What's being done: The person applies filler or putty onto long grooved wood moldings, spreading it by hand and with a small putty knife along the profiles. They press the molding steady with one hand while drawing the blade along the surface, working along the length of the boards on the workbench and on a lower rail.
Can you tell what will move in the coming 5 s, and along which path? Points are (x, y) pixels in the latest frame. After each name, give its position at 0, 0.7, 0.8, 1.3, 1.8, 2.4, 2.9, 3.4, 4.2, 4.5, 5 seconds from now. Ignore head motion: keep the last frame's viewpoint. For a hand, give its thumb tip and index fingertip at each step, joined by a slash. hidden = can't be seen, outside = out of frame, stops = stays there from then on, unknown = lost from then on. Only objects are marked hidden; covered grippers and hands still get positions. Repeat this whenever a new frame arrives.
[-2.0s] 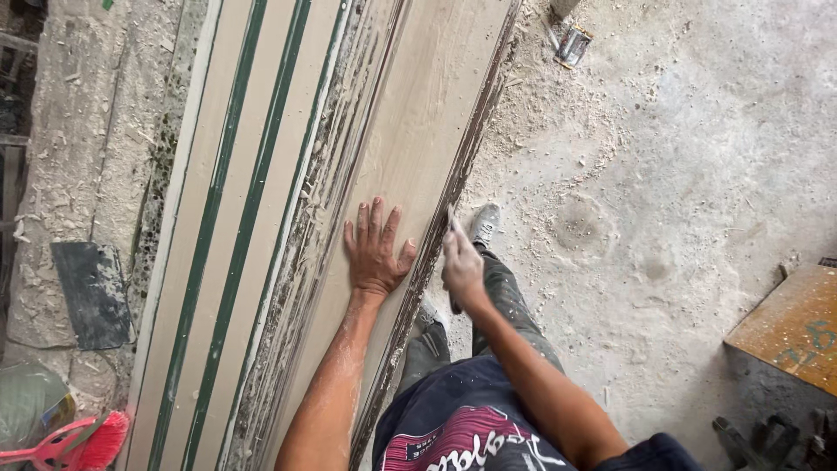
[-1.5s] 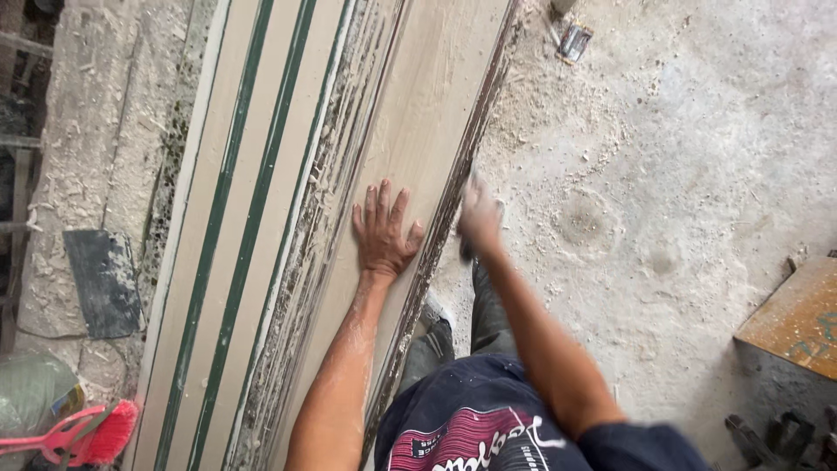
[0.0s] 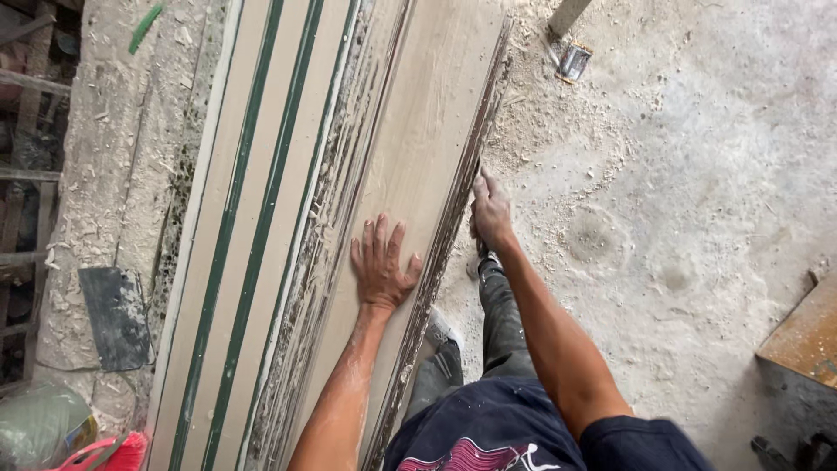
small putty knife: (481, 209) (522, 141) (516, 151) (506, 159) (511, 95) (537, 90) (505, 108) (508, 97) (436, 312) (487, 130) (453, 220)
left hand: (416, 255)/(401, 223) (406, 263)/(393, 231) (405, 266)/(392, 235) (436, 152)/(405, 124) (435, 150)/(407, 121) (435, 148)/(407, 120) (433, 149)/(407, 120) (430, 136)/(409, 112) (408, 274)/(375, 247) (411, 269)/(377, 236) (411, 267)/(378, 233)
right hand: (484, 161)/(485, 151) (517, 126)/(507, 130) (512, 130)/(504, 129) (502, 126)/(497, 137) (508, 95)/(501, 111) (526, 84)/(529, 70) (501, 92)/(502, 71) (504, 74)/(509, 59) (443, 248)/(428, 269) (474, 113)/(462, 128) (449, 200)/(443, 209)

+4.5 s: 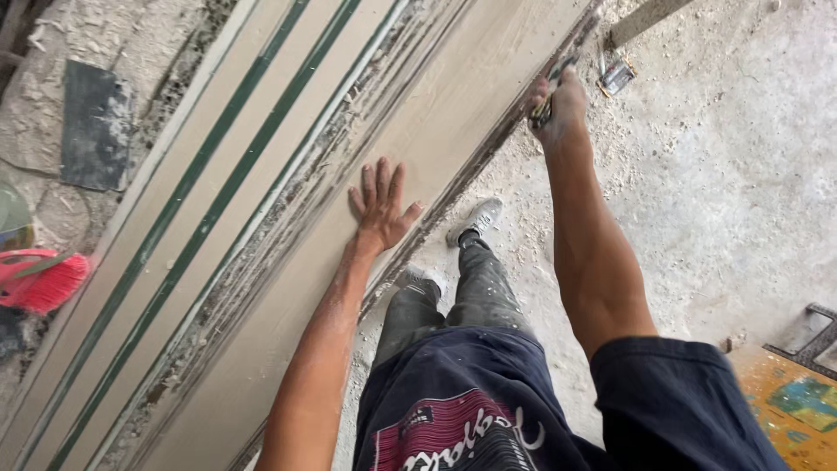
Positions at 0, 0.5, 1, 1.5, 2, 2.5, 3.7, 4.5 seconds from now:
small putty knife: (552, 94) (481, 172) (603, 21) (556, 62) (588, 35) outside (580, 78) (586, 59)
left hand: (422, 206)/(399, 162) (423, 204)/(400, 160) (411, 221)/(384, 180) (472, 106)/(446, 66) (470, 116)/(451, 77) (463, 124)/(447, 86) (579, 52)/(499, 4) (579, 37)/(507, 1)
right hand: (546, 72)/(530, 82) (486, 151)/(475, 158) (595, 1)/(578, 10) (555, 42)/(538, 61) (578, 11)/(556, 42) outside (580, 68)/(570, 70) (587, 43)/(576, 47)

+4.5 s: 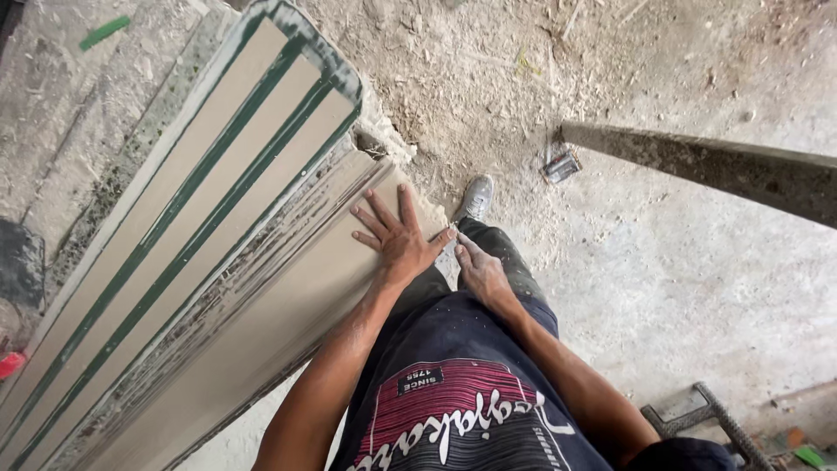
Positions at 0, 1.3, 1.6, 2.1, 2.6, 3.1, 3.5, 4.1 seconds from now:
small putty knife: (460, 251) (454, 221) (441, 203) (450, 205) (410, 158) (401, 109) (469, 139) (476, 148)
long beige molding with brown edges: (268, 327) (268, 327) (268, 327) (268, 327) (268, 327) (268, 327) (268, 327) (249, 334)
left hand: (455, 234)/(398, 186) (427, 224)/(393, 175) (421, 212)/(391, 167) (433, 219)/(385, 168) (437, 214)/(389, 164) (434, 202)/(390, 159) (343, 231)/(302, 220) (347, 230)/(317, 217)
right hand: (459, 244)/(461, 229) (468, 232)/(465, 223) (449, 202)/(443, 193) (432, 189)/(437, 188) (415, 161)/(420, 169) (384, 87)/(385, 94) (461, 137)/(471, 130) (433, 148)/(473, 160)

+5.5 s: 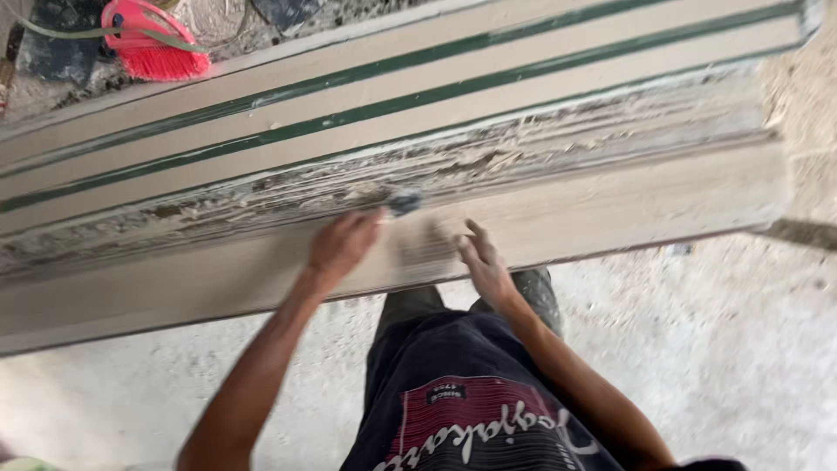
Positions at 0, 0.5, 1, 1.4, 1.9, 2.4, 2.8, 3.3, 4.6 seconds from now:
small putty knife: (387, 211) (456, 186) (530, 158) (454, 182) (459, 177) (445, 176) (625, 135) (687, 130) (648, 103)
left hand: (376, 232)/(382, 213) (425, 195)/(439, 183) (509, 169)/(510, 168) (444, 192)/(446, 175) (455, 185)/(460, 166) (447, 182)/(446, 165) (617, 142)/(606, 130) (664, 134)/(652, 130) (639, 107)/(627, 101)
right hand: (469, 239)/(474, 223) (504, 280)/(508, 272) (534, 306)/(530, 301) (552, 319)/(546, 313) (577, 292)/(569, 287) (566, 310)/(556, 306) (590, 279)/(580, 277) (618, 286)/(605, 285) (618, 285)/(605, 284)

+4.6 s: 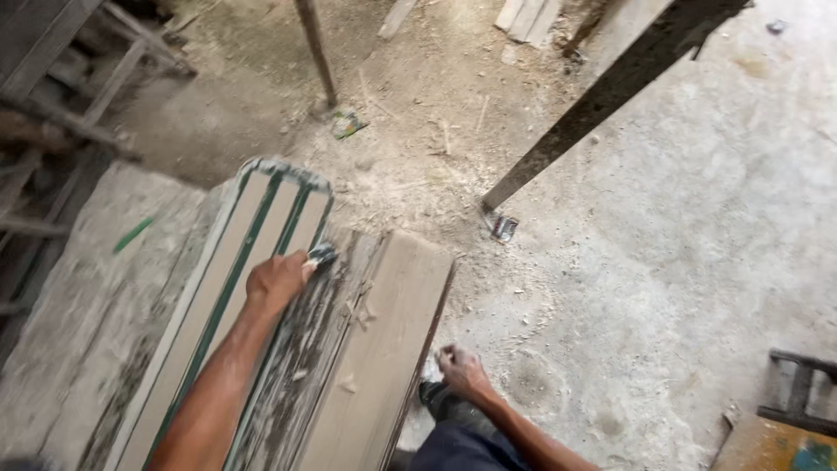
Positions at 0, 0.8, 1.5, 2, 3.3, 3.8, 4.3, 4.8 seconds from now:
small putty knife: (311, 262) (313, 305) (300, 352) (364, 194) outside (278, 438) (300, 467) (305, 360)
left hand: (308, 272)/(302, 273) (315, 317)/(308, 313) (302, 364)/(296, 347) (366, 211)/(357, 208) outside (294, 457)/(272, 453) outside (327, 437)/(305, 435)
right hand: (440, 350)/(443, 351) (449, 346)/(452, 347) (453, 342)/(457, 344) (445, 321)/(448, 323) (400, 172)/(412, 174) (353, 304)/(349, 308) (386, 192)/(395, 189) (293, 367)/(304, 374)

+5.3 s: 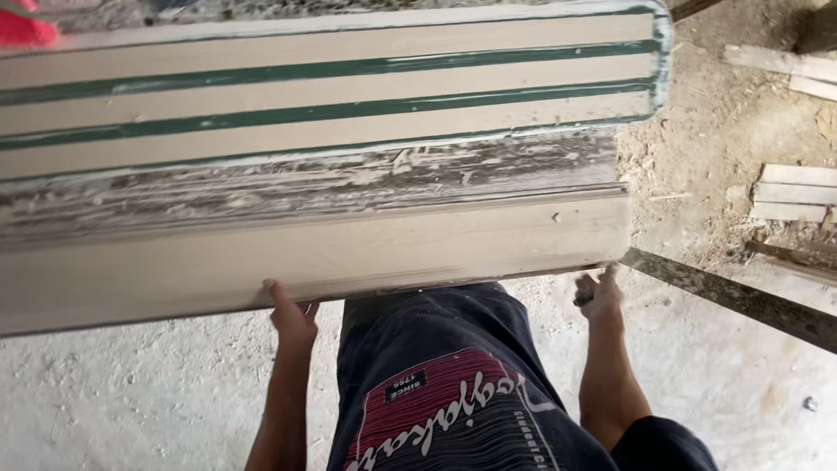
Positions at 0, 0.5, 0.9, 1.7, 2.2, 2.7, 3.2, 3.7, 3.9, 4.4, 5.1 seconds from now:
small putty knife: (588, 288) (590, 271) (593, 268) (606, 253) (581, 178) (616, 171) (692, 179) (671, 146) (641, 145) (389, 138) (311, 122)
long beige molding with brown edges: (320, 259) (334, 251) (331, 248) (319, 244) (343, 230) stops
left hand: (273, 284)/(288, 283) (256, 274)/(266, 289) (265, 267)/(271, 278) (321, 288)/(310, 218) (406, 262)/(363, 199) (410, 266)/(367, 207) (408, 238)/(351, 202) (676, 257)/(680, 231) (485, 198)/(462, 178) (392, 201)/(320, 224) (318, 194)/(224, 227)
right hand: (615, 259)/(596, 268) (610, 238)/(589, 248) (604, 235)/(588, 252) (624, 215)/(617, 228) (586, 193)/(576, 163) (621, 187)/(613, 168) (651, 174)/(663, 171) (665, 147)/(653, 122) (625, 147)/(591, 144) (374, 162)/(347, 161) (304, 150)/(305, 144)

